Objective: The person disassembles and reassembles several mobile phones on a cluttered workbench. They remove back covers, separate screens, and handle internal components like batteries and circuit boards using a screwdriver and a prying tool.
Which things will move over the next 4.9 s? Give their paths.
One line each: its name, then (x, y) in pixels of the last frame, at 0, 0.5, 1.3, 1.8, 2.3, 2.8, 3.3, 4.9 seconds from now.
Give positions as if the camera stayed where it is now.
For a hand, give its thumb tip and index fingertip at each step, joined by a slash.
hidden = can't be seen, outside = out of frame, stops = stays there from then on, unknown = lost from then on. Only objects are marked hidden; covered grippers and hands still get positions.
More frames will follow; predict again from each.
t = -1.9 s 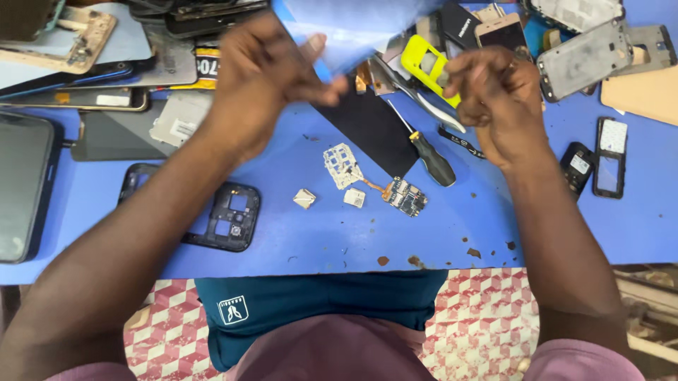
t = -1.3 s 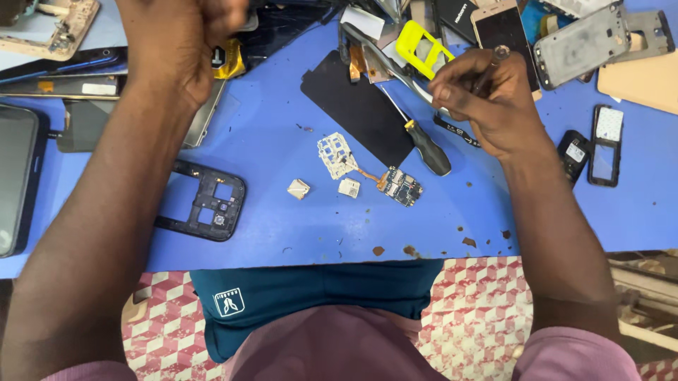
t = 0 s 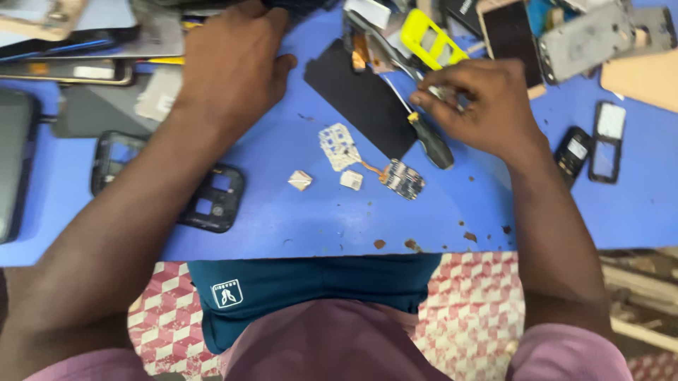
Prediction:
thin precision screwdriver: (453, 97) (515, 54) (503, 53) (546, 97) (586, 137) (621, 172) hidden (438, 94)
neon yellow phone shell: (432, 42) (432, 42) (459, 31) hidden hidden hidden (549, 34) (549, 34)
black phone with white keys: (572, 156) (572, 156) (572, 156) (572, 156) (572, 156) (594, 152) (552, 146) hidden
left hand: (288, 61)/(274, 36) (302, 58)/(292, 37) (342, 101)/(335, 91) (349, 97)/(332, 88) (320, 71)/(349, 59) (326, 68)/(356, 66) (367, 97)/(384, 81) unknown
right hand: (416, 98)/(425, 83) (480, 49)/(496, 54) (455, 64)/(482, 19) unknown

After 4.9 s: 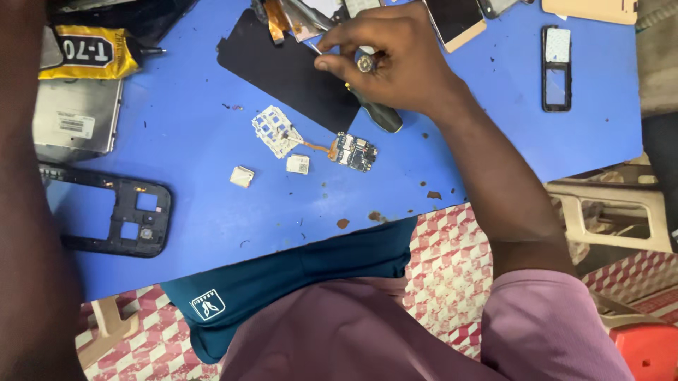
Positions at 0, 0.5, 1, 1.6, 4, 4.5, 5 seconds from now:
dark plastic phone midframe: (93, 210) (93, 210) (93, 210) (135, 233) (150, 202) stops
grey and black smartphone chassis: (498, 4) (498, 4) hidden hidden hidden outside (470, 5)

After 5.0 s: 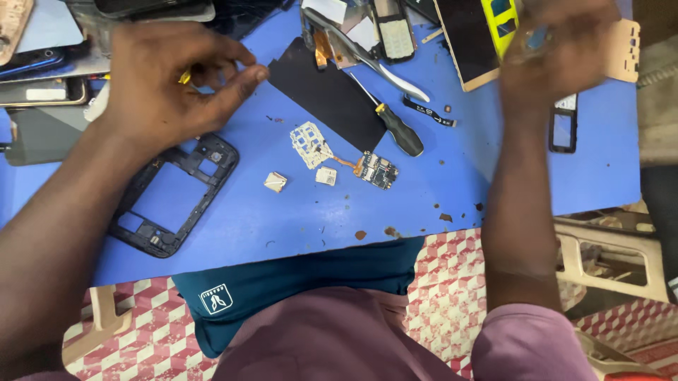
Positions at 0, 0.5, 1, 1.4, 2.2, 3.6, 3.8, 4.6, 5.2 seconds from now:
neon yellow phone shell: (501, 21) (501, 21) (501, 21) (501, 21) (501, 21) (510, 18) (512, 18) (546, 36) (561, 46)
grey and black smartphone chassis: (483, 44) (373, 51) (320, 93) (292, 116) (312, 59) (284, 77) (283, 84) (284, 95) (286, 99)
gold smartphone screen: (469, 38) (469, 38) (469, 38) (469, 38) (469, 38) (469, 38) (476, 36) (519, 52) (539, 57)
left hand: (255, 72)/(240, 61) (289, 119)/(290, 87) (261, 92)/(257, 87) (251, 63)/(251, 52) (209, 24)/(221, 46) (239, 53)/(223, 33) (238, 57)/(222, 43) (240, 64)/(225, 49) (243, 65)/(234, 50)
right hand: (539, 15)/(546, 28) (328, 119)/(327, 133) (330, 116)/(332, 82) (341, 134)/(325, 89) (353, 98)/(356, 100) unknown

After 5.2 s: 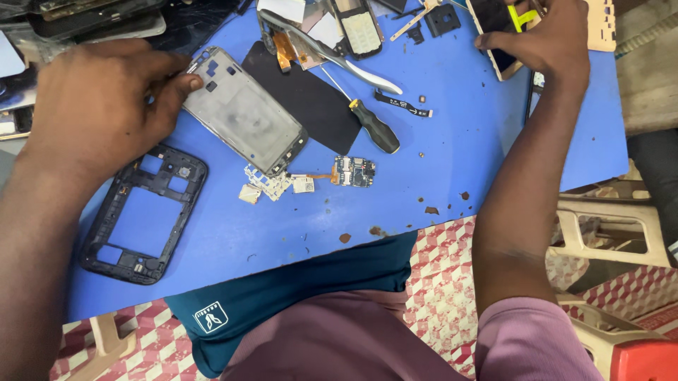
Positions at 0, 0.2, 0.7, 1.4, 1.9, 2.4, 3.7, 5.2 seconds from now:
thin precision screwdriver: hidden hidden hidden hidden outside hidden (278, 39) (266, 63)
grey and black smartphone chassis: (245, 111) (245, 115) (240, 119) (224, 127) (215, 147) (224, 141) (238, 141) (245, 133)
gold smartphone screen: (496, 32) (466, 27) stops
gold frame piece with camera hole: (422, 13) (422, 13) (418, 7) outside (374, 45) (263, 128) (249, 89) (243, 86)
left hand: (192, 84)/(182, 69) (193, 85)/(182, 72) (188, 87)/(176, 77) (169, 78)/(170, 61) (163, 88)/(195, 76) (202, 105)/(210, 70) (219, 117)/(213, 48) (215, 108)/(211, 51)
right hand: (490, 44)/(518, 11) (484, 27)/(515, 0) (417, 26)/outside outside (386, 22)/(381, 13) (275, 115)/(245, 117) (262, 74)/(268, 60) (263, 120)/(254, 71)

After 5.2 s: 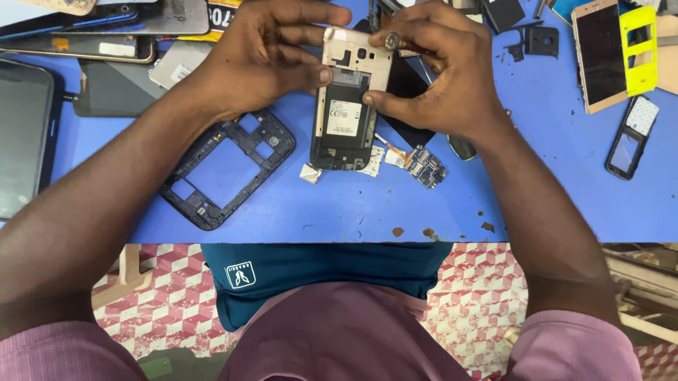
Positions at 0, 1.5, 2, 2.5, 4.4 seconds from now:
thin precision screwdriver: (392, 41) (447, 26) (438, 28) (435, 31) hidden
grey and black smartphone chassis: (347, 104) (354, 106) (354, 105) (353, 110) (347, 88)
left hand: (329, 72)/(345, 17) (332, 45)/(340, 50) (338, 52)/(343, 45) (337, 46)/(342, 48) (324, 41)/(329, 25)
right hand: (368, 95)/(379, 46) (390, 74)/(393, 38) (390, 75)/(388, 37) (391, 72)/(388, 39) unknown

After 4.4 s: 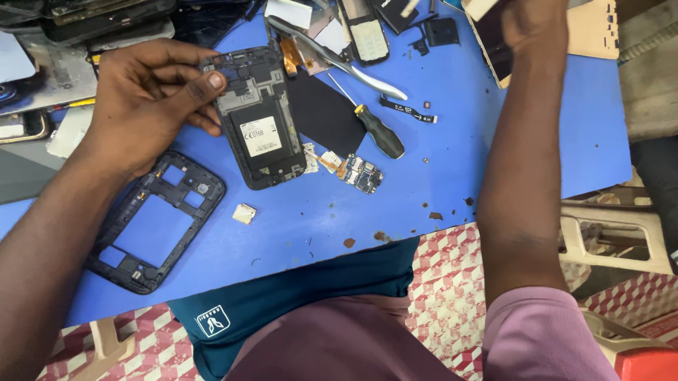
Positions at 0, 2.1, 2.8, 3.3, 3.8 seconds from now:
gold lower frame piece: hidden hidden (338, 27) (338, 23) (363, 26)
black keypad phone front housing: (364, 28) (360, 29) (418, 26) (419, 35) (420, 45)

